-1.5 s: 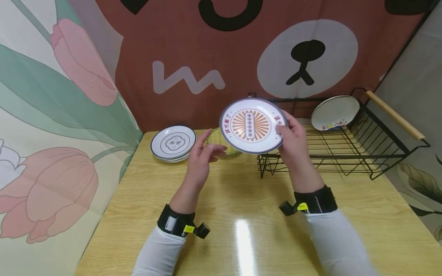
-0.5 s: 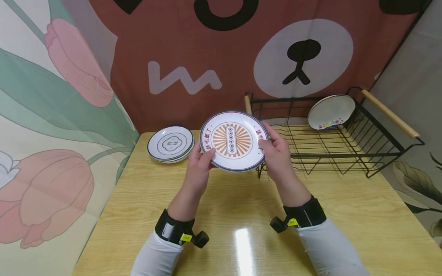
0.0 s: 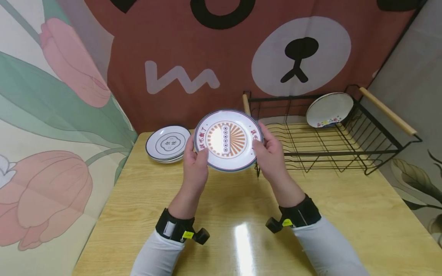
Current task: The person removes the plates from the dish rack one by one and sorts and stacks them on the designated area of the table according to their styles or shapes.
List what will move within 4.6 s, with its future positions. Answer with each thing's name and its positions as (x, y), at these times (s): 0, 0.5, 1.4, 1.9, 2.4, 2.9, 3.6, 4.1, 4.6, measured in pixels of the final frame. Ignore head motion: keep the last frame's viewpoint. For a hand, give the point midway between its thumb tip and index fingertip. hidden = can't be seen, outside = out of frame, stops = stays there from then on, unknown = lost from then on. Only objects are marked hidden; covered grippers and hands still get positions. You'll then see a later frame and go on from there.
white plate with orange sunburst pattern: (229, 140) (219, 133) (210, 122) (217, 129) (221, 136) stops
left hand: (204, 137) (191, 130) (187, 121) (197, 129) (203, 137) stops
right hand: (258, 129) (249, 123) (232, 119) (238, 127) (239, 134) stops

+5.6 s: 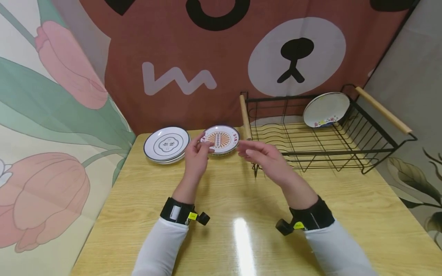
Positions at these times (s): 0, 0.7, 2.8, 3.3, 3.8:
white plate with floral rim: (326, 110) (326, 110) (320, 111) stops
left hand: (208, 137) (216, 145) (267, 151) (273, 158) (272, 158)
right hand: (245, 147) (295, 125) (319, 96) stops

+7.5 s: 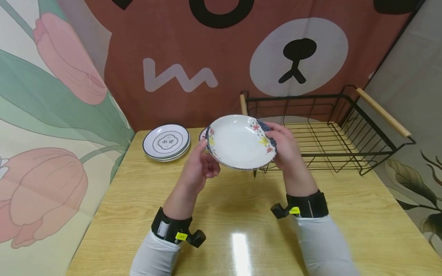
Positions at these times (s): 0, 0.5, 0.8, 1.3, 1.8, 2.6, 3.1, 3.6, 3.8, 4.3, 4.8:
white plate with floral rim: (241, 142) (238, 144) (235, 145) (232, 145) (229, 139) (210, 108) (204, 112) (209, 122) (212, 126) (216, 133) (219, 136)
left hand: (214, 145) (215, 138) (211, 136) (208, 134) (204, 128) (185, 104) (181, 107) (189, 119) (193, 123) (200, 134) (202, 136)
right hand: (265, 126) (262, 127) (260, 127) (257, 126) (257, 125) (242, 98) (232, 103) (233, 118) (236, 122) (240, 130) (241, 133)

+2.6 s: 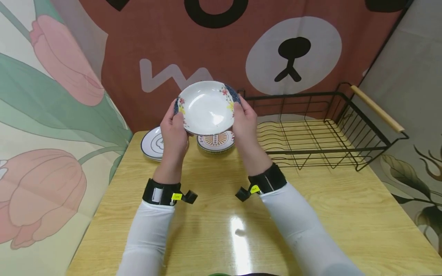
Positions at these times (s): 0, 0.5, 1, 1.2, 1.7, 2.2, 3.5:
white plate with floral rim: (207, 107) (201, 111) (207, 121) (210, 125) (214, 132) (216, 135) (216, 135)
left hand: (181, 103) (178, 107) (187, 118) (190, 122) (198, 133) stops
right hand: (238, 96) (229, 102) (230, 117) (233, 121) (237, 129) stops

